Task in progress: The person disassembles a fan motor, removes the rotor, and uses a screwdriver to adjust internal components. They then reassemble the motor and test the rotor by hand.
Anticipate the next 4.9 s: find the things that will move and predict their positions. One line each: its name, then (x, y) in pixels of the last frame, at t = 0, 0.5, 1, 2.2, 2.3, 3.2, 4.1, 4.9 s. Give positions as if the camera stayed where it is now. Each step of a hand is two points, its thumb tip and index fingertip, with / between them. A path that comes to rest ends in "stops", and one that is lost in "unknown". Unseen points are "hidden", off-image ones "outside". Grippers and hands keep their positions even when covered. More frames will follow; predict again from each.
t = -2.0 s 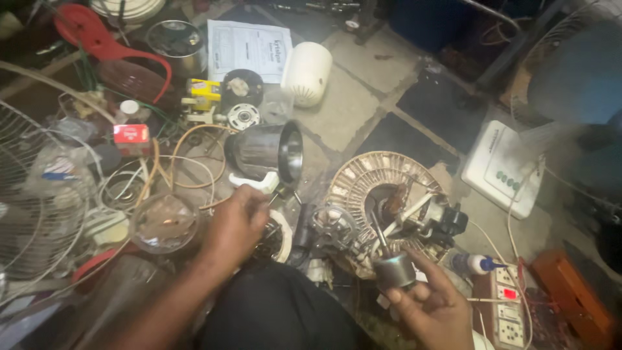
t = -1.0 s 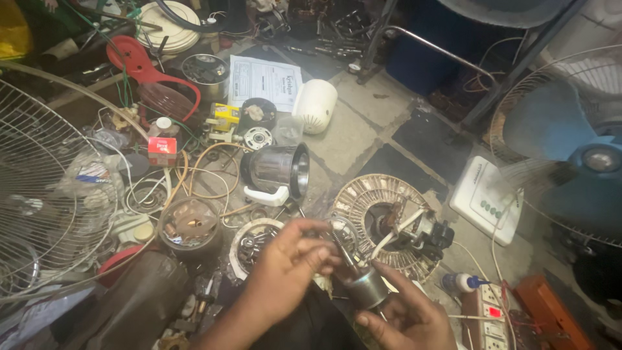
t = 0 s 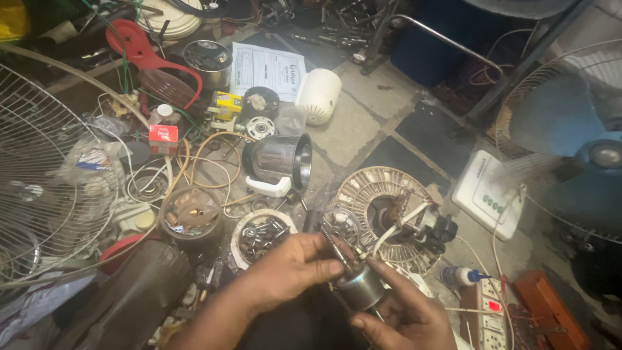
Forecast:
metal fan rotor with shaft: (361, 288) (360, 288) (366, 280) (362, 258) (367, 253) (336, 263) (348, 274) (344, 277)
left hand: (341, 268)/(351, 258) (344, 264)/(356, 258) (364, 294)/(372, 267) (308, 282)/(296, 257) (304, 278)/(296, 257) (254, 247)/(255, 239) (282, 250)/(284, 244) (275, 248)/(273, 243)
right hand: (361, 319)/(375, 262) (364, 322)/(377, 267) (359, 310)/(386, 264) (374, 275)/(370, 254) (386, 279)/(378, 261) (345, 283)/(336, 262) (359, 306)/(348, 271) (352, 307)/(339, 276)

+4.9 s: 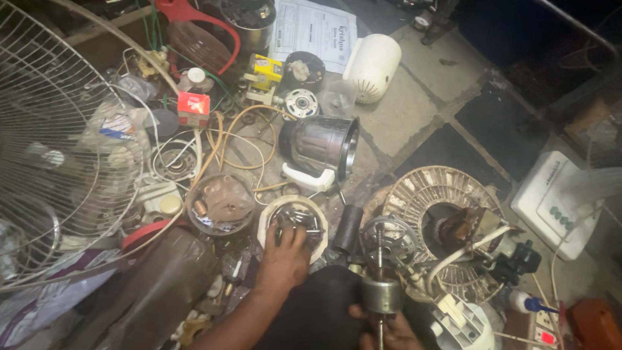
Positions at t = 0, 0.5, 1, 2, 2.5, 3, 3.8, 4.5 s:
metal fan rotor with shaft: (381, 296) (374, 294) (372, 294) (374, 296) (375, 296) (373, 297) outside outside
left hand: (305, 253)/(302, 246) (307, 253)/(306, 248) (308, 252)/(306, 245) (300, 260)/(299, 254) (288, 229)/(293, 225) (284, 235)/(294, 226) outside/(377, 347) outside
right hand: (389, 335)/(373, 292) (387, 339)/(372, 289) (379, 338)/(367, 288) (382, 337)/(364, 293) (386, 332)/(366, 295) (386, 340)/(369, 288) outside/(385, 342) outside

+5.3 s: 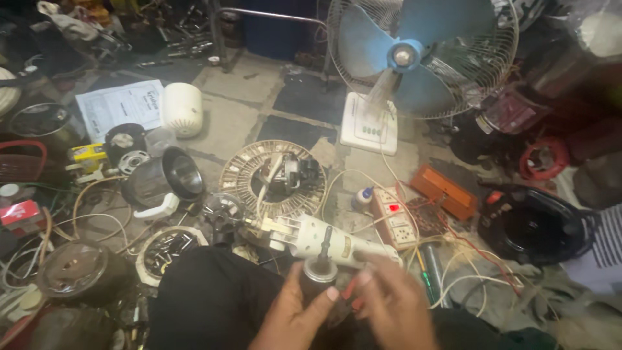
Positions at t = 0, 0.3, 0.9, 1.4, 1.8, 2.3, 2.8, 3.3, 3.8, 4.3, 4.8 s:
metal fan rotor with shaft: (319, 278) (331, 290) (314, 277) (306, 273) (303, 268) (301, 274) (297, 282) (283, 276) (284, 281) (258, 253) (249, 251)
left hand: (330, 293)/(326, 261) (342, 310)/(342, 277) (323, 305)/(314, 260) (305, 297)/(304, 255) (295, 291)/(298, 253) (290, 298)/(298, 258) (286, 300)/(297, 258) (283, 303)/(290, 258) (285, 303)/(291, 264) (264, 270)/(258, 236) (259, 266)/(246, 231)
right hand: (361, 277)/(357, 252) (360, 264)/(351, 246) (360, 278)/(358, 269) (362, 288)/(361, 276) (345, 283)/(346, 265) (334, 292)/(335, 289) (321, 290)/(327, 303) (337, 293)/(330, 276) (333, 289)/(320, 277) (335, 274)/(336, 257) (354, 304)/(353, 300)

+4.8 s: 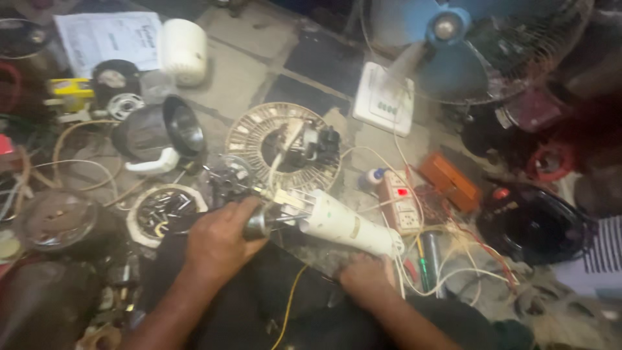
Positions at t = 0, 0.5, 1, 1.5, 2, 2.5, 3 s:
metal fan rotor with shaft: (257, 222) (263, 218) (290, 240) (295, 240) (297, 238) stops
red-handled pliers: (355, 285) (360, 277) (368, 234) (347, 233) (348, 231) (345, 224) (334, 231)
left hand: (265, 239)/(256, 201) (281, 229)/(259, 193) (315, 249)/(295, 210) (321, 252)/(299, 211) (318, 250)/(297, 214) (313, 247)/(293, 204) (314, 246)/(292, 205)
right hand: (351, 282)/(349, 277) (377, 265)/(390, 261) (362, 247)/(372, 209) (361, 245)/(358, 205) (360, 241)/(357, 210) (355, 238)/(352, 205) (347, 239)/(343, 211)

